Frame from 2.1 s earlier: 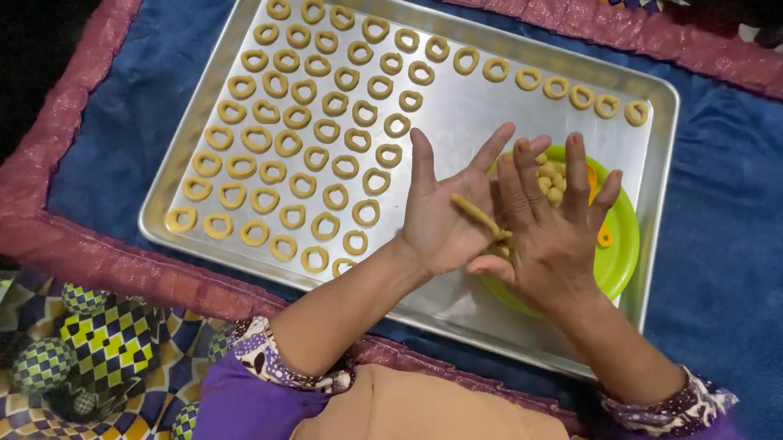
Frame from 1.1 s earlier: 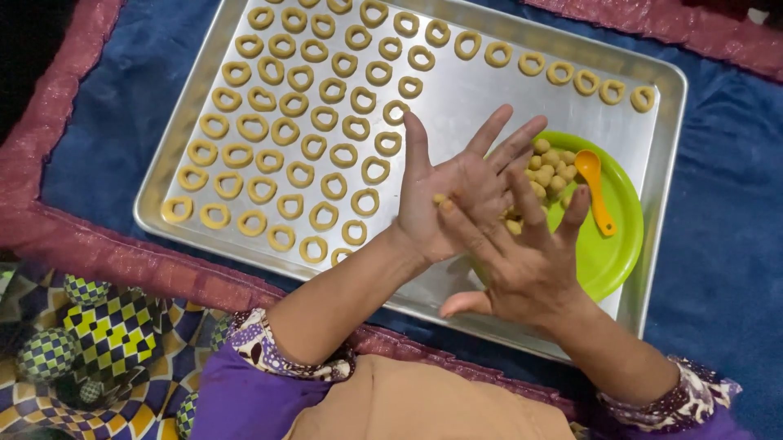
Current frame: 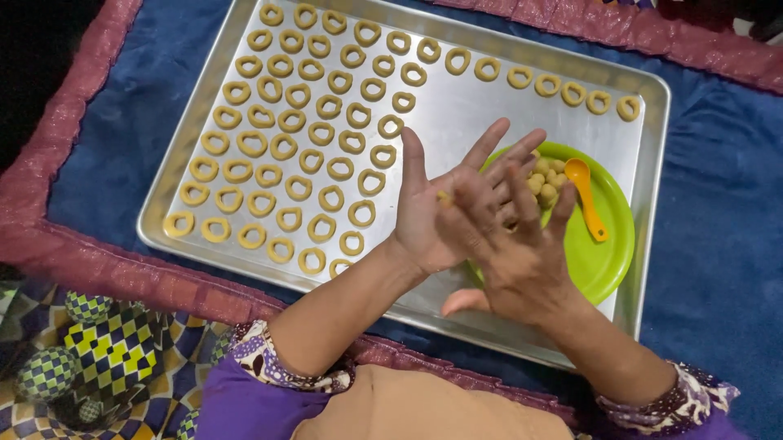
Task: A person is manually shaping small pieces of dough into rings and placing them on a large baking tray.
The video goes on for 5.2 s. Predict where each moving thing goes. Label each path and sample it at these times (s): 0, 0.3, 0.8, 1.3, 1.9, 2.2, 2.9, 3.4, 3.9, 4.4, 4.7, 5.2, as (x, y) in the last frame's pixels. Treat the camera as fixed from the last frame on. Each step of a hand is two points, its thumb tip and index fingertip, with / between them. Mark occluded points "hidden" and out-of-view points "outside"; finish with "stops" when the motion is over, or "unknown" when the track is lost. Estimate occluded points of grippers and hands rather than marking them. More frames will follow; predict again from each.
yellow dough piece: (462, 210) (474, 198) (495, 204) (493, 194) (494, 184) (491, 175) (512, 180) (504, 176) (452, 80) (448, 77) (442, 86) (442, 86)
left hand: (400, 132)/(510, 119) (397, 130)/(507, 118) (481, 159)/(527, 140) (484, 152)/(524, 140) (500, 156)/(505, 154) (483, 144)/(485, 128) (502, 173)/(509, 164) (497, 168)/(505, 158) (444, 67)/(448, 51) (443, 65)/(440, 50) (431, 40)/(438, 20) (475, 69)/(476, 30)
right hand: (433, 308)/(436, 201) (444, 275)/(465, 170) (503, 202)/(511, 200) (505, 194)/(499, 180) (502, 201)/(511, 162) (509, 192)/(517, 182) (529, 176)/(533, 163) (507, 174)/(514, 161) (469, 71)/(471, 64) (466, 73)/(462, 77) (481, 65)/(474, 58) (510, 181)/(490, 155)

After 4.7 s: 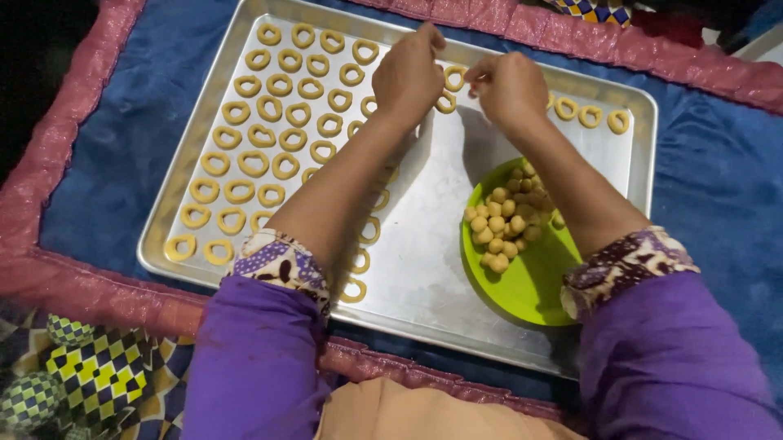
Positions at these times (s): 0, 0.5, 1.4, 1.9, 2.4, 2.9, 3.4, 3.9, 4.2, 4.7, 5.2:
yellow dough piece: hidden hidden (503, 217) (487, 222) (472, 227) (457, 232) (457, 239) (459, 245) (459, 249) (478, 238) (463, 241)
left hand: (428, 66)/(435, 48) (479, 96)/(478, 60) (436, 149)/(491, 132) (400, 150)/(506, 131) (397, 154)/(504, 137) (399, 155)/(500, 141) (405, 157)/(507, 145) (411, 159)/(514, 147) (414, 151)/(510, 146) (411, 155)/(519, 146) (415, 148)/(508, 144)
right hand: (476, 88)/(469, 82) (511, 198)/(492, 173) (507, 221)/(507, 203) (446, 320)/(451, 218) (442, 325)/(451, 220) (431, 334)/(438, 234) (431, 323)/(441, 227) (449, 327)/(450, 217) (437, 346)/(436, 243) (472, 292)/(492, 182) (436, 341)/(433, 239)

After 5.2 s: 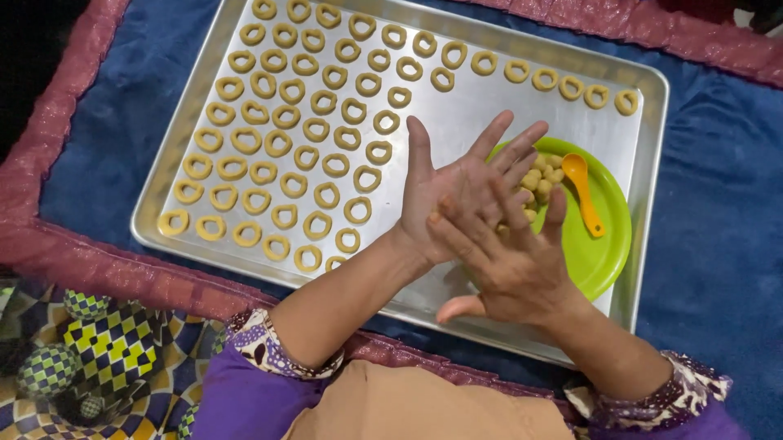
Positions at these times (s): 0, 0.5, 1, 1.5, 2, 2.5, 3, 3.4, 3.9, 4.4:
yellow dough piece: (458, 215) (462, 214) (471, 209) (482, 205) (543, 168) (505, 162) (505, 141) (492, 104) (496, 77) (493, 80)
left hand: (410, 117)/(508, 112) (410, 123)/(513, 119) (409, 123)/(517, 113) (432, 131)/(533, 124) (538, 180)/(540, 165) (498, 137)/(492, 119) (487, 133)/(493, 114) (475, 105)/(483, 91) (485, 71)/(494, 63) (482, 60)/(480, 55)
right hand: (427, 316)/(427, 212) (431, 309)/(435, 206) (432, 289)/(449, 183) (461, 233)/(474, 184) (579, 167)/(549, 140) (524, 193)/(536, 164) (531, 132)/(527, 118) (516, 99)/(515, 84) (506, 66)/(505, 58) (501, 72)/(501, 75)

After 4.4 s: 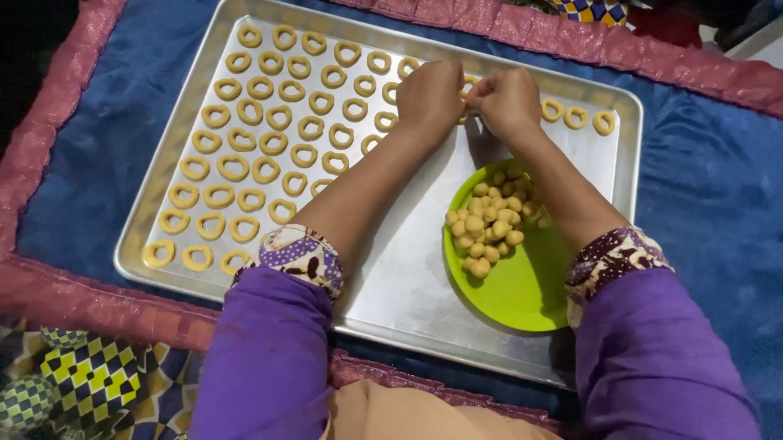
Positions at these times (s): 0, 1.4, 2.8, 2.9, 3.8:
yellow dough piece: (465, 111) (444, 113) stops
yellow dough piece: hidden hidden hidden (478, 190) (439, 201)
left hand: (455, 94)/(452, 90) (416, 125)/(408, 93) (426, 123)/(436, 105) (393, 121)/(448, 99) (376, 140)/(476, 118)
right hand: (472, 105)/(472, 107) (476, 119)/(464, 106) (472, 213)/(465, 203) (475, 198)/(478, 178) (415, 278)/(433, 185)

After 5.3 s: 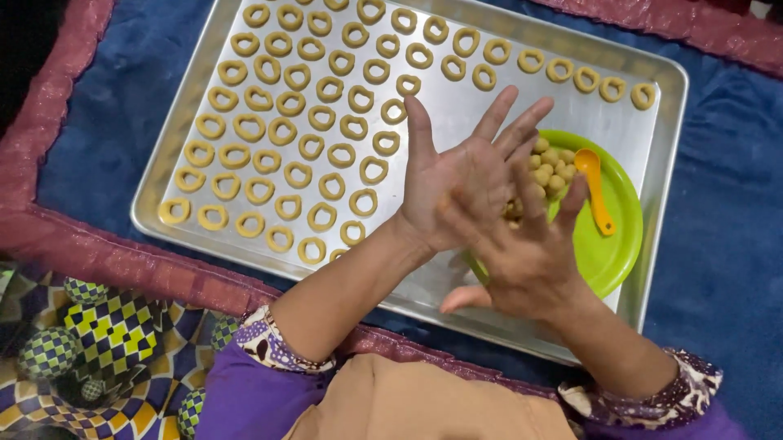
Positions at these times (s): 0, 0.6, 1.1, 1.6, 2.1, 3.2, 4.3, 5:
yellow dough piece: (453, 205) (448, 211) (472, 192) (468, 192) (457, 207) (456, 200) (509, 194) (502, 158)
left hand: (407, 101)/(516, 90) (402, 93)/(503, 90) (401, 104)/(522, 90) (397, 102)/(517, 86) (406, 100)/(509, 94) (406, 95)/(511, 93) (498, 125)/(566, 144) (512, 131)/(505, 113)
right hand: (433, 304)/(436, 199) (429, 307)/(430, 203) (445, 272)/(470, 160) (440, 267)/(454, 164) (425, 304)/(433, 200) (430, 306)/(434, 199) (507, 187)/(521, 181) (511, 193)/(516, 153)

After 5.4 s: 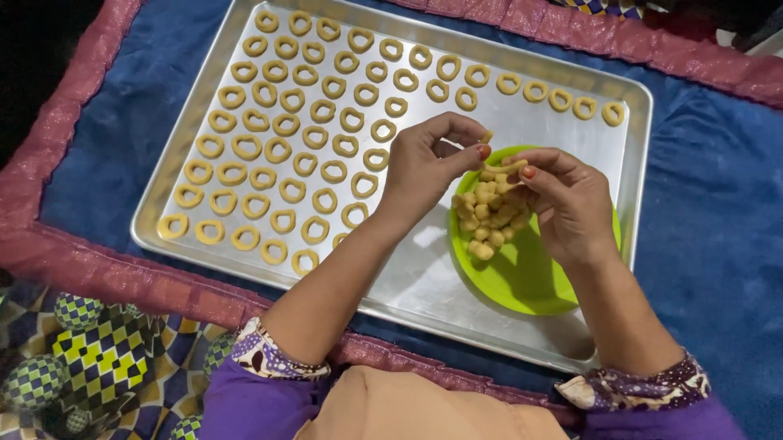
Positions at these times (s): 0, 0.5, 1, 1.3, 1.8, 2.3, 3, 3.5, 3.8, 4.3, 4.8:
yellow dough piece: (497, 165) (500, 118) (509, 84) (510, 87) (509, 90) (505, 94) (503, 98) (486, 108) stops
left hand: (490, 153)/(485, 138) (489, 117)/(490, 103) (503, 76)/(503, 67) (500, 78)/(500, 68) (491, 61)/(501, 62) (456, 61)/(465, 57) (495, 88)/(498, 93) (443, 59)/outside (467, 127)/(455, 70) (486, 153)/(487, 119) (475, 226)/(469, 207)
right hand: (523, 170)/(522, 157) (515, 112)/(516, 104) (517, 77)/(519, 76) (521, 83)/(521, 79) (515, 89)/(525, 82) (520, 88)/(525, 87) (527, 87)/(521, 86) (528, 183)/(518, 167) (455, 218)/(454, 204) (488, 223)/(500, 205) (493, 199)/(502, 207)

